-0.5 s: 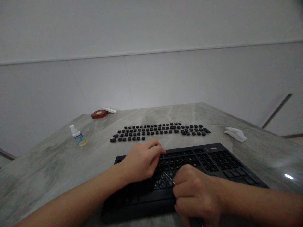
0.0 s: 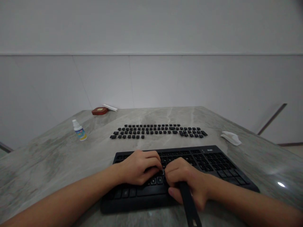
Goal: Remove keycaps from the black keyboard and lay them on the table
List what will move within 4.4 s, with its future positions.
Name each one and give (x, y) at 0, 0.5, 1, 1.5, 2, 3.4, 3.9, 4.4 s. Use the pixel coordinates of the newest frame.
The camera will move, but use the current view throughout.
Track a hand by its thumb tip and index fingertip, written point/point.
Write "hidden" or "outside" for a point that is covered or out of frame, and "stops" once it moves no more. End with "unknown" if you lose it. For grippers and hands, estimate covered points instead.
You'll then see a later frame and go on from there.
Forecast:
black keycap puller: (188, 203) (186, 206) (181, 206) (183, 202) (172, 194) (166, 163) (165, 172) (164, 169)
left hand: (159, 170)/(163, 172) (156, 173)/(157, 177) (157, 173)/(157, 178) (158, 172)/(158, 178) (158, 171)/(161, 174) (153, 166)/(160, 170) (151, 169)/(158, 173) (150, 168)/(156, 172)
right hand: (176, 195)/(185, 191) (175, 198)/(183, 198) (171, 195)/(180, 197) (169, 184)/(169, 187) (171, 180)/(168, 179) (167, 168)/(165, 168) (175, 176)/(167, 172) (174, 174)/(168, 170)

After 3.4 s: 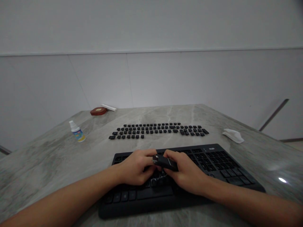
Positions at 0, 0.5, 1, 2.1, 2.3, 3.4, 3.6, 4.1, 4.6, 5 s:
black keycap puller: (167, 163) (165, 173) (165, 170) (178, 158) (183, 157) (166, 157) (166, 158) (168, 158) (168, 159) (177, 156)
left hand: (153, 167)/(160, 172) (151, 171)/(158, 174) (150, 170)/(156, 174) (151, 171)/(165, 176) (151, 171)/(166, 177) (151, 172)/(164, 179) (151, 171)/(167, 180) (151, 171)/(170, 177) (150, 172)/(169, 178) (151, 171)/(172, 175)
right hand: (167, 169)/(165, 169) (176, 177)/(168, 173) (175, 175)/(169, 171) (163, 168)/(175, 178) (163, 166)/(173, 183) (161, 172)/(171, 178) (162, 172)/(171, 178) (164, 171)/(176, 177) (163, 170)/(176, 175) (168, 167)/(182, 174)

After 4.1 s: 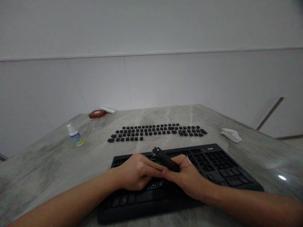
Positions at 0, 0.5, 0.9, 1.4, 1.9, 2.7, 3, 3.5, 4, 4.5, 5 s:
black keycap puller: (167, 160) (167, 160) (175, 158) (175, 158) (176, 158) (177, 158) stops
black keycap: hidden hidden hidden hidden hidden hidden (158, 162) (152, 149) (149, 141) (147, 139) (147, 138)
left hand: (150, 174)/(169, 179) (149, 174)/(168, 180) (150, 173)/(172, 176) (150, 173)/(172, 175) (160, 174)/(165, 173) (158, 172)/(163, 173) (157, 166)/(162, 159) (148, 139)/(150, 140) (150, 144)/(150, 144) (148, 141)/(148, 141) (145, 140)/(149, 133)
right hand: (163, 173)/(175, 179) (162, 172)/(175, 177) (167, 169)/(181, 176) (167, 167)/(181, 174) (166, 166)/(180, 173) (165, 166)/(181, 174) (168, 164)/(182, 171) stops

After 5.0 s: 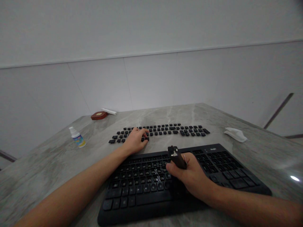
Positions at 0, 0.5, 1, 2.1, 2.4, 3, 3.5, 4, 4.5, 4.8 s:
black keycap puller: (177, 158) (177, 158) (182, 158) (184, 210) (186, 207) (186, 208) (183, 217) (188, 210) (186, 213) (189, 210)
left hand: (146, 141)/(149, 133) (145, 141)/(149, 135) (153, 150)/(158, 147) (161, 175)/(165, 180) (164, 175)/(166, 180) (164, 176)/(166, 179) (164, 176)/(167, 180) (164, 177)/(163, 183) (161, 178)/(166, 182) (154, 177)/(171, 177)
right hand: (168, 166)/(183, 173) (167, 165)/(183, 173) (167, 163)/(185, 173) (182, 203)/(181, 200) (185, 202)/(184, 200) (188, 202)/(187, 197) (185, 210)/(182, 200) (182, 201)/(186, 203) (178, 200)/(186, 197) (184, 198)/(188, 193)

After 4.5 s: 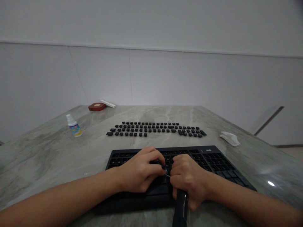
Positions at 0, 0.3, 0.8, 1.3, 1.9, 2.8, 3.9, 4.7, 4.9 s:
black keycap puller: (181, 206) (183, 203) (180, 210) (182, 210) (176, 193) (173, 166) (179, 149) (182, 156) (186, 157)
left hand: (159, 172)/(164, 176) (153, 171)/(170, 172) (152, 173)/(169, 177) (152, 173)/(168, 178) (154, 168)/(165, 175) (152, 167)/(161, 173) (151, 167)/(166, 170) (151, 170)/(169, 173) (150, 171)/(166, 174)
right hand: (174, 194)/(182, 191) (180, 192)/(184, 188) (182, 208)/(181, 196) (182, 208)/(181, 196) (177, 186)/(184, 182) (172, 172)/(182, 174) (173, 164)/(171, 167) (174, 168)/(171, 174) (172, 171)/(168, 178)

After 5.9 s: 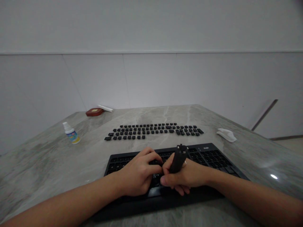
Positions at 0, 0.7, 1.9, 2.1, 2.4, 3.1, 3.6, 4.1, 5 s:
black keycap puller: (178, 160) (174, 157) (176, 158) (177, 158) (185, 156) (194, 149) (194, 149) (194, 150) (193, 151)
black keycap: hidden hidden hidden hidden hidden (162, 171) (162, 170) (151, 136) (149, 137)
left hand: (150, 173)/(164, 178) (149, 177)/(173, 181) (148, 176)/(174, 179) (148, 176)/(174, 179) (149, 175)/(174, 175) (160, 176)/(170, 164) (162, 172)/(165, 171) (150, 138)/(151, 136) (148, 139)/(151, 129)
right hand: (162, 183)/(173, 186) (164, 174)/(176, 175) (168, 173)/(177, 176) (168, 174)/(177, 177) (170, 170)/(183, 174) (173, 159)/(186, 168) (172, 158)/(186, 167) (172, 158)/(185, 166) (172, 159)/(184, 169)

